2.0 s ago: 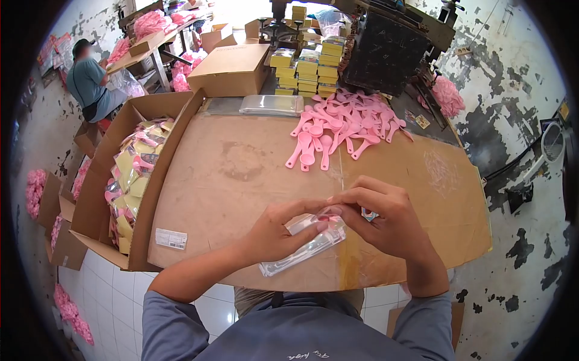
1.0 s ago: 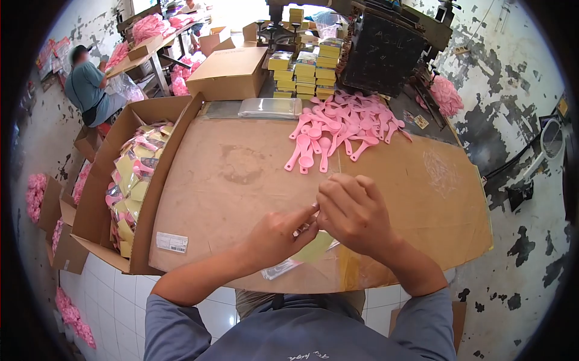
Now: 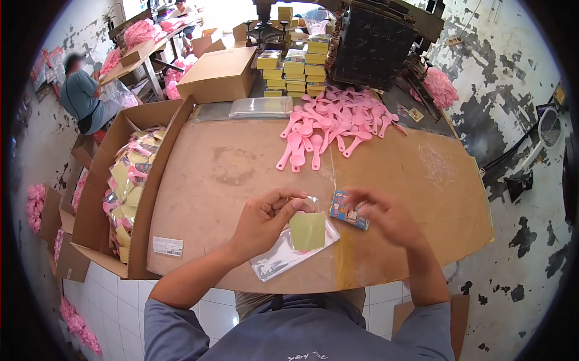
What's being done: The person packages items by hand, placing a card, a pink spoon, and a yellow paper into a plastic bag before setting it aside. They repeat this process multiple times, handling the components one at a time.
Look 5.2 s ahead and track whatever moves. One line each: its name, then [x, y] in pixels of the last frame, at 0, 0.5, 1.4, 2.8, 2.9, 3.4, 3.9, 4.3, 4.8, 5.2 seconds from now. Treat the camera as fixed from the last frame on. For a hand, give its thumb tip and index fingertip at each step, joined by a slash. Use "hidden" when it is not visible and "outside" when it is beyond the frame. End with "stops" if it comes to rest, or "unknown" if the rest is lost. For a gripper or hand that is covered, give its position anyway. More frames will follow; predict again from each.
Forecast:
clear plastic bag: hidden [290, 251] [290, 251] [297, 240] [297, 240] [293, 237] [295, 227] [301, 229] [302, 221] [291, 227]
blue picture card with yellow back: [349, 209] hidden hidden [344, 206] [331, 230] [319, 245] [329, 201] [328, 213] [312, 213] [296, 223]
left hand: [298, 203]/[306, 197] [299, 208]/[305, 200] [302, 211]/[308, 203] [302, 221]/[298, 213] [301, 220]/[299, 214] [295, 212]/[296, 211] [293, 199]/[293, 182] [301, 213]/[300, 189] [303, 216]/[301, 187] [300, 209]/[301, 192]
right hand: [356, 211]/[349, 191] [324, 205]/[319, 200] [331, 208]/[325, 201] [360, 208]/[358, 200] [348, 225]/[344, 217] [334, 240]/[331, 234] [346, 207]/[340, 193] [346, 210]/[333, 198] [335, 211]/[330, 198] [345, 175]/[339, 166]

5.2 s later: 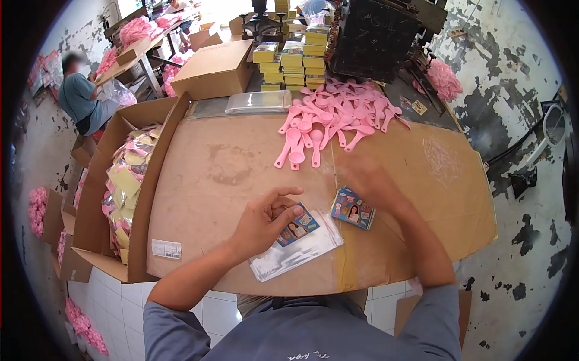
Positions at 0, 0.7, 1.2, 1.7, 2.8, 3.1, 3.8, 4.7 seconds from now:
clear plastic bag: [289, 231] [289, 237] [290, 239] [288, 234] [298, 242] [290, 246] [292, 232] [309, 227]
blue picture card with yellow back: [295, 226] [299, 227] [300, 229] [303, 231] [306, 240] [298, 242] [299, 232] [312, 226]
pink plastic spoon: hidden hidden [335, 181] [301, 221] [300, 254] [289, 254] [297, 244] [311, 239]
pink plastic spoon: [359, 137] [366, 152] [371, 154] [377, 156] stops
left hand: [298, 211]/[300, 193] [301, 214]/[308, 206] [304, 220]/[309, 200] [300, 212]/[308, 197] [298, 218]/[303, 198] [299, 222]/[299, 197] [289, 208]/[293, 187] [296, 211]/[301, 198]
right hand: [347, 173]/[340, 163] [371, 155]/[371, 144] [338, 180]/[343, 140] [321, 205]/[317, 182] [318, 198]/[317, 186] [307, 208]/[304, 194] [445, 153]/[445, 141] [326, 213]/[319, 203]

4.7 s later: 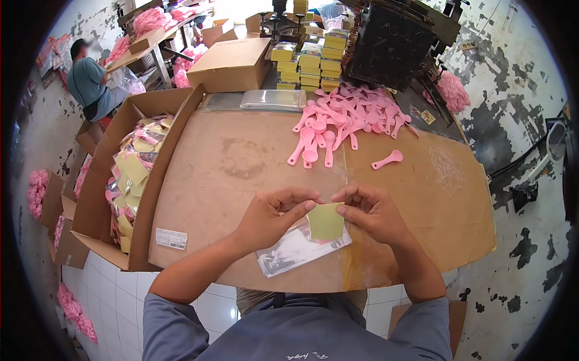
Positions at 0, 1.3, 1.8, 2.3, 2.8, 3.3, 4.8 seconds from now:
clear plastic bag: [326, 222] [323, 212] [149, 138] hidden hidden hidden hidden
blue picture card with yellow back: [326, 222] [323, 212] [149, 140] hidden hidden hidden hidden
pink plastic spoon: [324, 235] [321, 230] [153, 122] hidden hidden hidden hidden
clear plastic bag: hidden [304, 247] [304, 247] [311, 238] [308, 237] [310, 227] [300, 233]
blue picture card with yellow back: [363, 210] [363, 210] [363, 210] [366, 204] [339, 244] [355, 210] [306, 222]
left hand: [312, 206]/[316, 194] [313, 201]/[318, 189] [238, 145]/[245, 133] [313, 226]/[309, 213] [312, 221]/[309, 213] [304, 201]/[305, 185] [311, 208]/[313, 188]
right hand: [340, 210]/[334, 201] [338, 218]/[330, 202] [368, 209]/[370, 191] [372, 201]/[373, 191] [344, 244]/[340, 238] [359, 212]/[357, 200] [391, 161]/[384, 153]

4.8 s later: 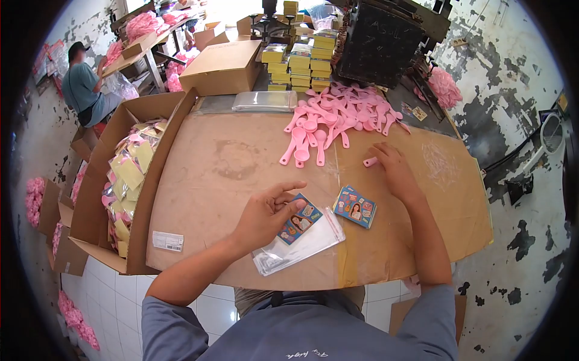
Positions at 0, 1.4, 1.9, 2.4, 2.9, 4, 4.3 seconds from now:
pink plastic spoon: [376, 159] [315, 192] [290, 242] [308, 215] hidden hidden hidden
clear plastic bag: [291, 229] [286, 240] [287, 241] [305, 222] [303, 227] [298, 231] [303, 225]
blue picture card with yellow back: [299, 219] [302, 230] [297, 242] [315, 224] [312, 232] [304, 232] [305, 227]
left hand: [303, 205]/[304, 186] [305, 206]/[311, 199] [305, 211]/[315, 197] [310, 218]/[318, 194] [304, 208]/[313, 192] [298, 205]/[304, 181] [298, 199]/[303, 181]
right hand: [382, 158]/[375, 150] [325, 185]/[332, 163] [322, 221]/[315, 215] [329, 206]/[328, 197] [324, 190]/[324, 178] [449, 149]/[445, 144] [444, 164]/[447, 147]

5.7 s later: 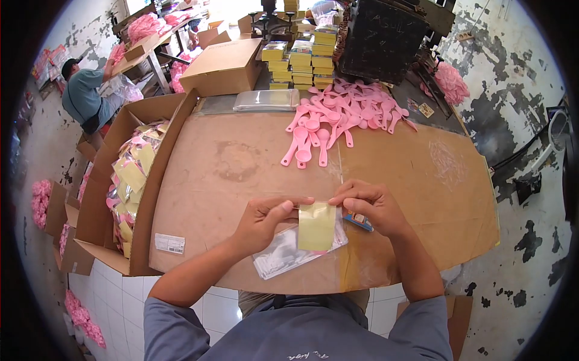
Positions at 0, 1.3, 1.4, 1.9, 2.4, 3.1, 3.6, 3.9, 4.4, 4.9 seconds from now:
clear plastic bag: [317, 226] [135, 127] hidden hidden hidden hidden hidden hidden hidden hidden
blue picture card with yellow back: [317, 227] [135, 127] hidden hidden hidden hidden hidden hidden hidden hidden
clear plastic bag: [295, 252] [295, 252] [295, 252] [301, 243] [295, 231] [300, 238] [282, 237] [278, 234] [278, 235] [285, 236]
blue picture card with yellow back: [354, 212] [354, 212] [354, 211] [362, 205] [335, 237] [325, 229] [288, 229] [286, 224] [286, 224] [293, 227]
pink plastic spoon: [323, 147] [323, 147] [323, 147] [323, 147] [323, 147] [323, 147] [323, 147] [323, 142] [341, 188] [334, 194]
left hand: [295, 206]/[308, 200] [249, 163]/[254, 152] [296, 207]/[292, 195] [305, 223]/[301, 216] [292, 205]/[290, 200] [310, 228]/[311, 201] [300, 212]/[299, 189] [296, 203]/[298, 186] [299, 206]/[303, 189] [304, 213]/[310, 201]
right hand: [343, 209]/[333, 203] [363, 208]/[364, 190] [362, 211]/[361, 195] [368, 196]/[370, 190] [336, 233]/[334, 226] [335, 220]/[329, 208] [323, 214]/[319, 207] [327, 167]/[325, 158] [369, 174]/[363, 168] [360, 179]/[361, 169]

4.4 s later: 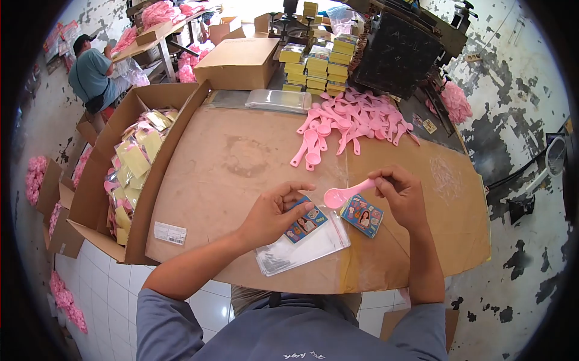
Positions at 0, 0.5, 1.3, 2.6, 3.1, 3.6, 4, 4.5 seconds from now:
clear plastic bag: [295, 230] [297, 234] [301, 243] [306, 245] [300, 232] [302, 231] [309, 221] [320, 220]
blue picture card with yellow back: [303, 220] [305, 226] [304, 245] [309, 246] [301, 235] [302, 234] [309, 224] [320, 220]
pink plastic spoon: [349, 192] [344, 197] [300, 244] hidden hidden hidden hidden [312, 238]
left hand: [310, 206]/[315, 190] [313, 213]/[319, 202] [315, 221]/[324, 213] [317, 224]/[319, 203] [307, 208]/[311, 190] [308, 207]/[313, 189] [305, 201]/[310, 187] [306, 202]/[308, 193]
right hand: [378, 181]/[373, 175] [370, 184]/[372, 176] [335, 213]/[330, 204] [329, 211]/[329, 196] [451, 178]/[448, 171] [403, 182]/[405, 167] [321, 212]/[316, 196] [335, 199]/[329, 197]

